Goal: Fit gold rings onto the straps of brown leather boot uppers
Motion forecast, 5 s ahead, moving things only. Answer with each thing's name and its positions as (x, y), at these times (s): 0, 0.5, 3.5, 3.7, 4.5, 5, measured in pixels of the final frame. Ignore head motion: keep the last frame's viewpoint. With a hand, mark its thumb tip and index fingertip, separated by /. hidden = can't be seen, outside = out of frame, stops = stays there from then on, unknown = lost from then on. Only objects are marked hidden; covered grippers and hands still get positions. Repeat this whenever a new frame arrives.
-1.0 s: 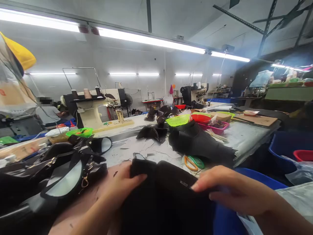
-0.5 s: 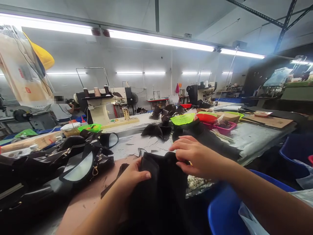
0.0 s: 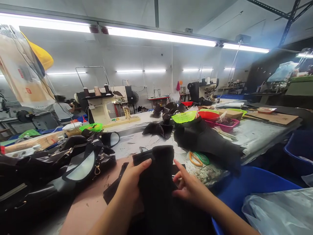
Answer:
brown leather boot upper: (117, 185) (117, 185) (90, 203) (86, 212) outside (47, 220)
black fabric boot lining: (159, 189) (164, 194) hidden outside outside (78, 224)
left hand: (153, 160)/(149, 155) (157, 170)/(153, 167) unknown
right hand: (173, 189)/(172, 159) (175, 194)/(168, 173) (126, 186)/(114, 177) (125, 188)/(115, 178) (102, 202)/(97, 194) (100, 223)/(94, 230)

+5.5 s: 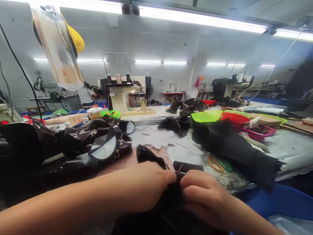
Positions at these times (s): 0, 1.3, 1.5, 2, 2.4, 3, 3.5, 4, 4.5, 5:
brown leather boot upper: (159, 180) (158, 188) (158, 186) (156, 185) (160, 182) (168, 182) (184, 180) (185, 192) (193, 203) (201, 213)
black fabric boot lining: (174, 193) (165, 179) (165, 178) (164, 180) (166, 176) (173, 171) (188, 174) (191, 175) (195, 179) (197, 182)
left hand: (158, 191)/(164, 198) (158, 191)/(154, 189) (159, 188)/(154, 189) (152, 189)/(155, 187) (158, 189)/(158, 183) (170, 178)/(168, 184) (181, 186)/(189, 172) (181, 194)/(173, 192) unknown
right hand: (183, 198)/(186, 206) (171, 178)/(177, 181) (171, 178)/(177, 183) (168, 206)/(159, 189) (168, 194)/(156, 181) (176, 180)/(183, 173) (201, 195)/(207, 188) (203, 199)/(218, 201) (216, 205)/(222, 209) (225, 212)/(227, 212)

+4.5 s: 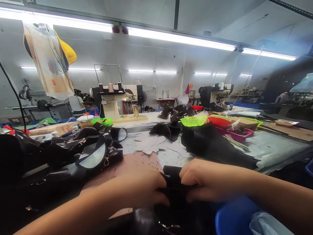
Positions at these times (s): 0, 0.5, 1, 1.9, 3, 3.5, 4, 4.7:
brown leather boot upper: (171, 202) (177, 211) (170, 212) (168, 207) (166, 195) (176, 187) (160, 186) (154, 168)
black fabric boot lining: (174, 180) (176, 182) (175, 184) (171, 186) (165, 175) (179, 178) (171, 176) hidden
right hand: (190, 202)/(194, 205) (198, 207)/(199, 207) (194, 214)/(183, 212) (185, 213)/(189, 219) (168, 192)/(170, 193) (174, 218)/(186, 229) (183, 178)/(183, 180) (174, 169)/(170, 163)

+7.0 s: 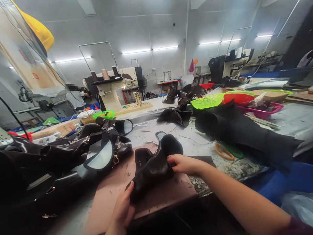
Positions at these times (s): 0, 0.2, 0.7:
right hand: (171, 172)/(171, 173) (175, 170)/(173, 172) (175, 178)/(175, 176)

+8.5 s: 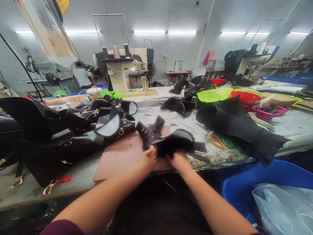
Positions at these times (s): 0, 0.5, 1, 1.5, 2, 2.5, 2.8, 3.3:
brown leather boot upper: (161, 140) (162, 136) (159, 137) (157, 144) (159, 141) (159, 140) (155, 143) (155, 144)
black fabric boot lining: (169, 146) (170, 143) (166, 147) (166, 155) (164, 149) (163, 148) (158, 151) (160, 152)
left hand: (153, 158)/(160, 155) (161, 155)/(161, 151) (158, 154)/(158, 152) (156, 175)/(155, 154) (168, 189)/(165, 159) (172, 185)/(170, 160) (159, 173)/(162, 163) (159, 166)/(163, 165)

